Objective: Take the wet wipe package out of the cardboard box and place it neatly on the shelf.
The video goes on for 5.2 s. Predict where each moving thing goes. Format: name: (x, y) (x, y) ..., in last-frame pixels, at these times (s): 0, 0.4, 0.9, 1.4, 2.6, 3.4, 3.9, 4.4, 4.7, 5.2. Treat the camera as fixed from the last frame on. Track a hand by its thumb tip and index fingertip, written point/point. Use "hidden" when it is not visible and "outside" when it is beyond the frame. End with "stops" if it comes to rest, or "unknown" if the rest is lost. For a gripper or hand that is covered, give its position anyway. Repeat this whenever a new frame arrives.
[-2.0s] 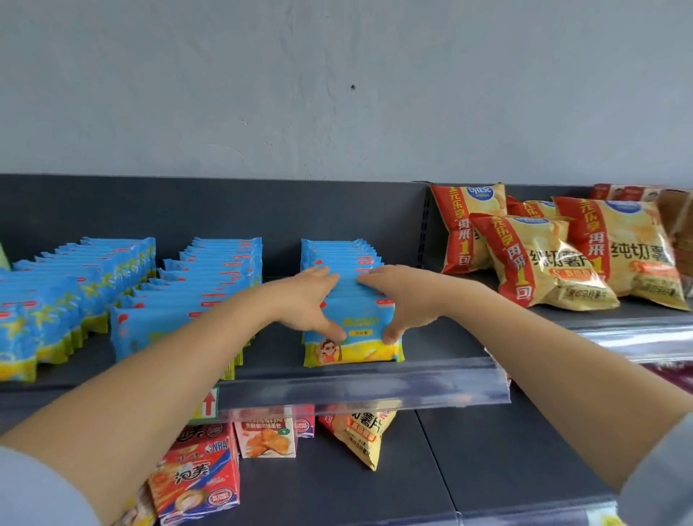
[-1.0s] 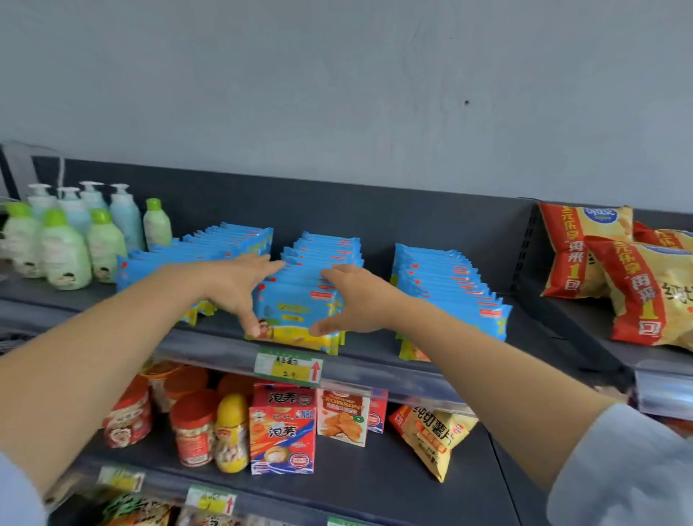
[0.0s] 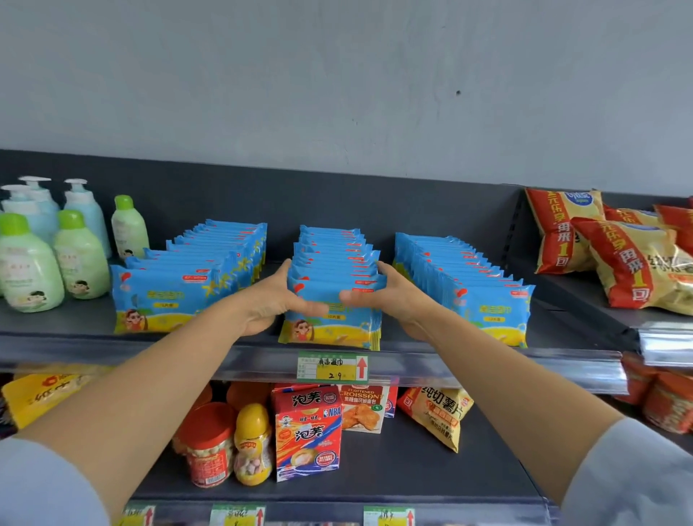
left hand: (325, 315)/(320, 262) (303, 224)/(322, 243) (297, 205)/(322, 245) (301, 200)/(310, 244) (301, 198)/(318, 237) (303, 202)/(318, 238) (319, 299)/(340, 249) (324, 320)/(339, 260) (323, 320)/(313, 234) (323, 311)/(326, 271)
right hand: (336, 300)/(352, 273) (385, 232)/(368, 252) (382, 215)/(367, 245) (380, 212)/(358, 243) (370, 209)/(355, 237) (363, 206)/(350, 233) (328, 249)/(319, 248) (352, 329)/(344, 272) (348, 325)/(346, 255) (345, 318)/(349, 266)

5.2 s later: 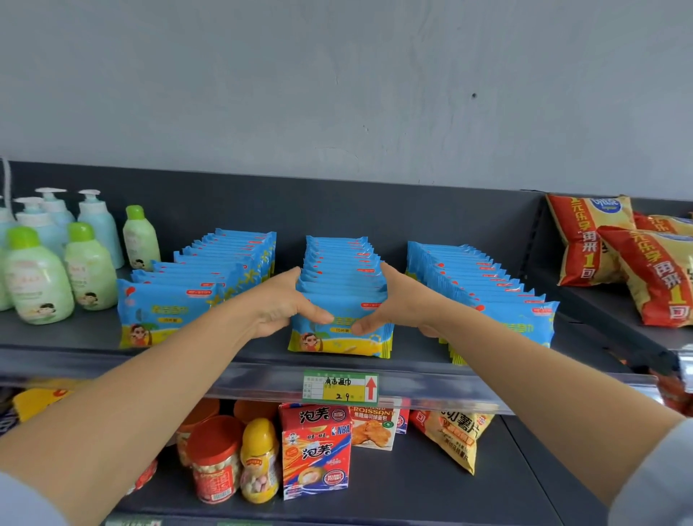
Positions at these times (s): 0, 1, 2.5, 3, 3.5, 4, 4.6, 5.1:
left hand: (330, 327)/(334, 284) (321, 313)/(306, 251) (158, 315)/(156, 257) (158, 224)/(175, 248) (162, 202)/(182, 249) (174, 198)/(196, 244) (204, 196)/(222, 234) (207, 217)/(219, 209)
right hand: (353, 335)/(358, 279) (340, 315)/(361, 250) (172, 296)/(200, 264) (241, 222)/(215, 250) (262, 217)/(244, 246) (263, 209)/(256, 245) (266, 203)/(267, 235) (217, 206)/(228, 202)

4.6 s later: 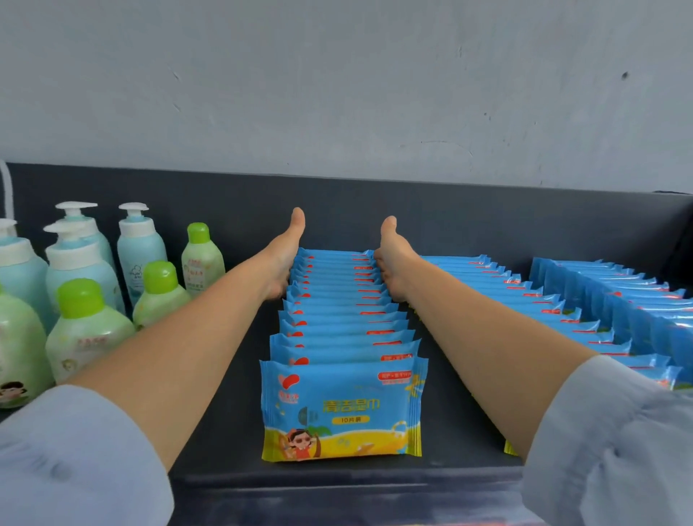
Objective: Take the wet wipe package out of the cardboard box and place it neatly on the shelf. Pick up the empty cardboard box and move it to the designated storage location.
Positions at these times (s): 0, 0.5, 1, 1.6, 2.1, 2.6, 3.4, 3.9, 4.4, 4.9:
left hand: (305, 210)/(312, 257) (345, 247)/(335, 229) (317, 428)/(338, 303) (397, 369)/(353, 331) (487, 285)/(464, 260) outside/(664, 306) outside outside outside outside
right hand: (387, 217)/(373, 258) (351, 229)/(349, 220) (372, 441)/(355, 321) (371, 418)/(370, 326) (550, 319)/(536, 246) outside unknown

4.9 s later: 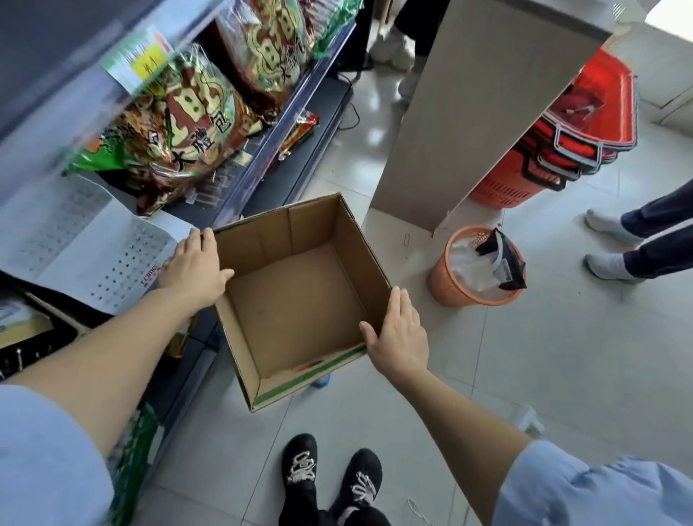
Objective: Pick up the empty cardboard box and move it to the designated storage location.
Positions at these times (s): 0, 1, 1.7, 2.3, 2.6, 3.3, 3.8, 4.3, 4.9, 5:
empty cardboard box: (301, 298) (404, 284) outside outside outside outside outside outside outside outside
left hand: (230, 266)/(203, 225) (368, 235)/(340, 191) outside outside outside outside outside outside outside outside
right hand: (364, 316)/(400, 282) (504, 298)/(538, 279) outside outside outside outside outside outside outside outside

